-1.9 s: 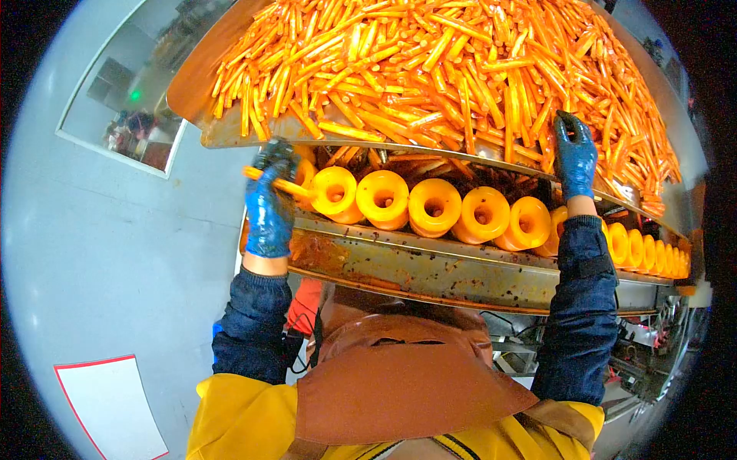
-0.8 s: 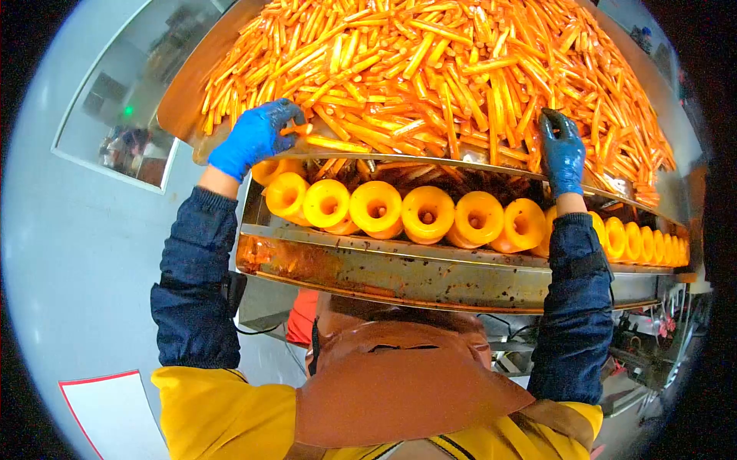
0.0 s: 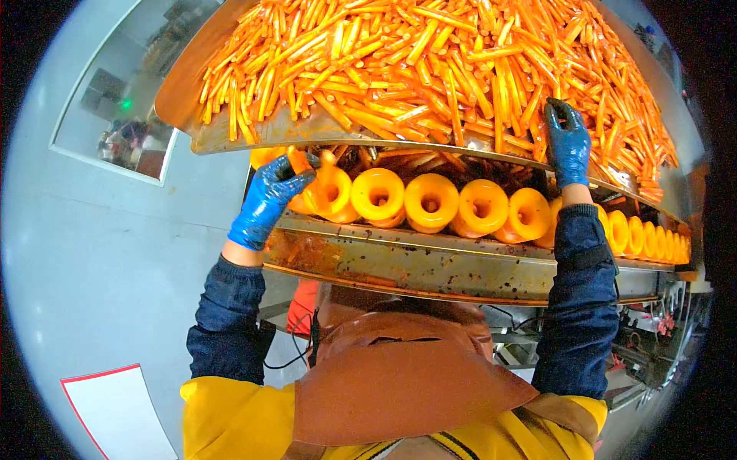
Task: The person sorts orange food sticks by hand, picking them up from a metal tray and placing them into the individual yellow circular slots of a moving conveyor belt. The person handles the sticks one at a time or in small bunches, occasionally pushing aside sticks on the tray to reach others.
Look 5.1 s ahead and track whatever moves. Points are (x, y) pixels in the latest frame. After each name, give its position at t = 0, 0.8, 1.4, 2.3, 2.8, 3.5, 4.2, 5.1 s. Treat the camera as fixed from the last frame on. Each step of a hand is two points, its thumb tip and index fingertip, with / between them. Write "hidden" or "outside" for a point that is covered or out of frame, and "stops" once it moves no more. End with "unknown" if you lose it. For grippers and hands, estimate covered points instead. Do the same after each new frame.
bunch of orange food sticks: (362, 120) (382, 113) (325, 49) (320, 212) (304, 196) (312, 177) (284, 174) hidden
orange food stick: hidden hidden hidden (379, 182) (389, 160) hidden hidden hidden
left hand: (312, 177)/(313, 160) (385, 132)/(396, 108) (342, 75)/(328, 61) (336, 214)/(338, 198) (322, 184)/(323, 174) (327, 170)/(332, 168) (306, 165)/(310, 156) (375, 40)/(350, 35)
right hand: (550, 109)/(554, 102) (549, 107)/(553, 101) (550, 107)/(553, 102) (382, 187)/(391, 164) (377, 167)/(379, 153) (562, 122)/(563, 112) (562, 123)/(570, 121) (565, 122)/(569, 121)

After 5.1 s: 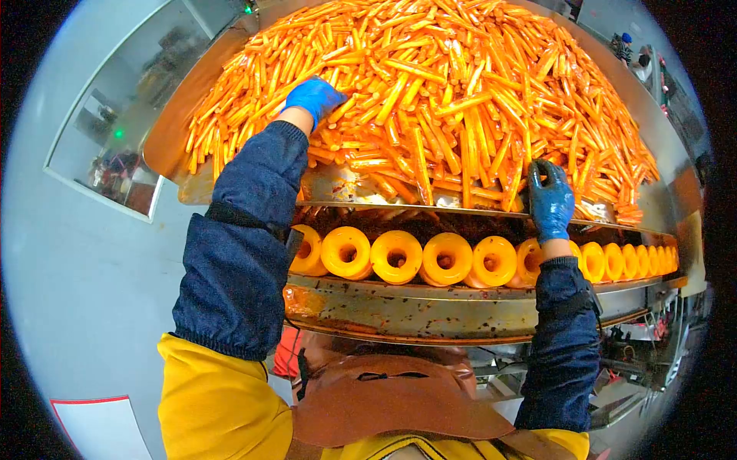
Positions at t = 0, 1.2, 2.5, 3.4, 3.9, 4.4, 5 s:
bunch of orange food sticks: (336, 103) (272, 240) (251, 244) hidden hidden hidden hidden
bunch of orange food sticks: hidden hidden hidden (334, 120) (289, 139) (275, 212) (264, 243)
left hand: (348, 97)/(325, 91) (282, 235)/(278, 215) (267, 232)/(264, 208) (348, 107)/(322, 94) (299, 117)/(299, 110) (280, 217)/(263, 197) (262, 235)/(264, 211)

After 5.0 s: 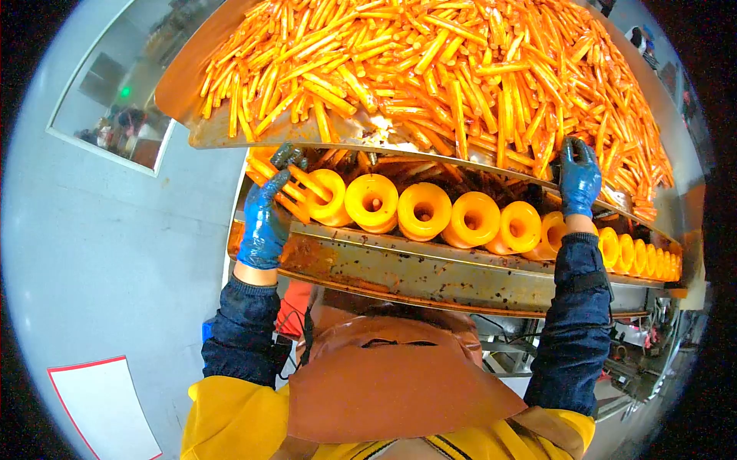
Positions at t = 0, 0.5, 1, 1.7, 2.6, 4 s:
bunch of orange food sticks: (286, 184) (264, 191) hidden hidden hidden hidden
bunch of orange food sticks: hidden hidden hidden (280, 54) (242, 175) hidden
left hand: (284, 174)/(288, 150) (269, 171)/(268, 150) (288, 125)/(284, 98) (297, 49)/(291, 42) (248, 158)/(251, 144) (340, 88)/(323, 89)

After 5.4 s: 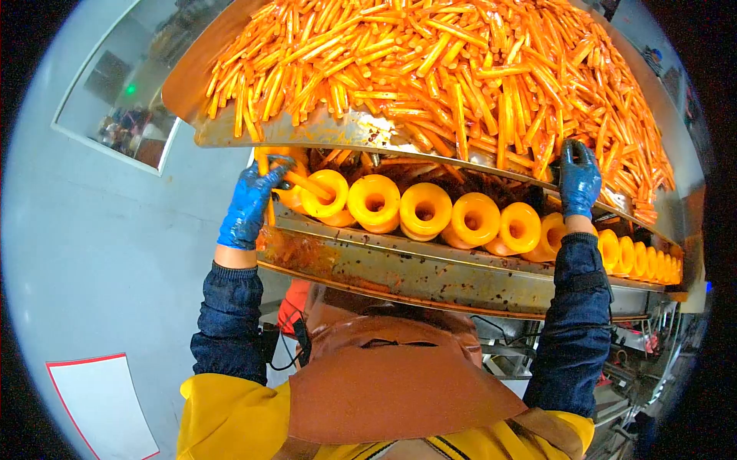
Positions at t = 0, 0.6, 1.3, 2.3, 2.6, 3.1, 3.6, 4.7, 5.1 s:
bunch of orange food sticks: hidden hidden (277, 125) (243, 165) hidden hidden hidden hidden hidden
bunch of orange food sticks: hidden hidden hidden hidden hidden (346, 107) (352, 113) (283, 176) (256, 169)
left hand: (281, 166)/(287, 161) (292, 108)/(278, 95) (276, 111)/(290, 101) (250, 149)/(248, 132) (252, 110)/(238, 100) (341, 91)/(335, 92) (343, 125)/(372, 99) (294, 171)/(293, 152) (265, 159)/(256, 135)

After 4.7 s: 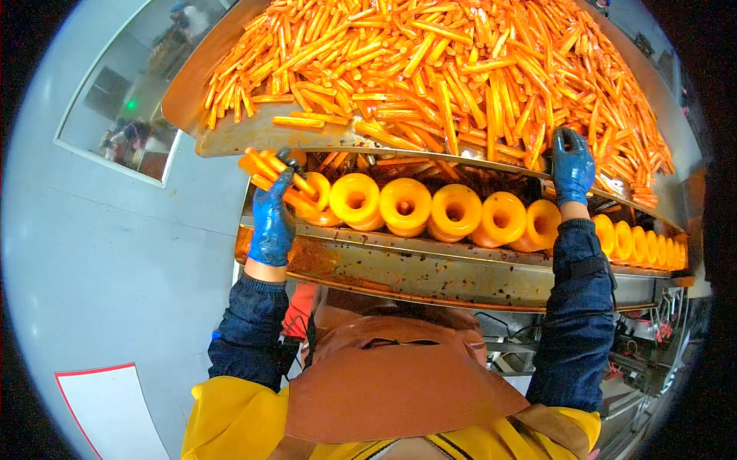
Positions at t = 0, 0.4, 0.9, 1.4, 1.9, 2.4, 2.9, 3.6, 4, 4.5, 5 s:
bunch of orange food sticks: (280, 179) (254, 174) (269, 180) (298, 191) hidden hidden hidden hidden hidden hidden hidden
small bunch of orange food sticks: (320, 118) (320, 118) (320, 118) (320, 118) (320, 118) (280, 98) (271, 168) hidden hidden hidden hidden
orange food stick: (298, 122) (298, 122) (298, 122) (298, 122) (298, 122) (296, 127) (333, 242) (368, 263) (380, 224) hidden hidden
left hand: (289, 174)/(288, 156) (261, 163)/(252, 142) (274, 177)/(273, 151) (301, 184)/(302, 155) (301, 140)/(297, 117) (296, 111)/(293, 97) (292, 174)/(288, 161) (355, 273)/(357, 265) (389, 236)/(387, 219) (430, 114)/(458, 103) (416, 74)/(430, 55)

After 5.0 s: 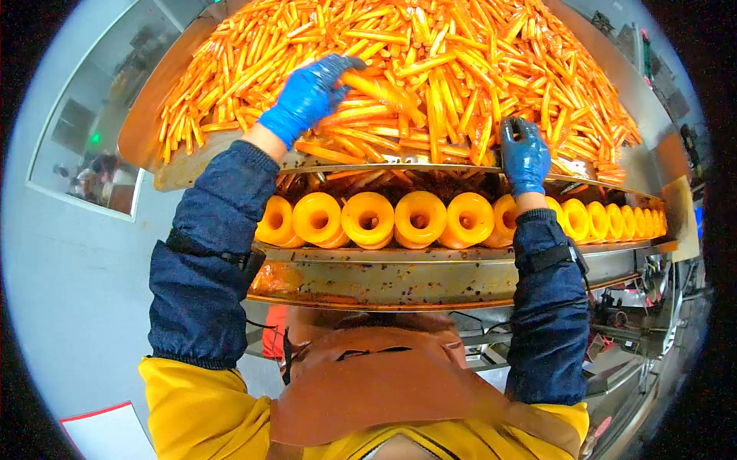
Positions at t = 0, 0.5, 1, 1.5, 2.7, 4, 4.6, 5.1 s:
bunch of orange food sticks: (380, 92) (304, 170) (309, 162) (308, 171) hidden hidden hidden hidden
bunch of orange food sticks: hidden hidden hidden (352, 144) (298, 122) (281, 179) (273, 199) hidden
left hand: (348, 86)/(359, 65) (304, 157)/(296, 142) (303, 175)/(299, 157) (294, 198)/(295, 181) (313, 105)/(311, 94) (306, 191)/(281, 176) (288, 196)/(286, 188) (255, 148)/(255, 141)

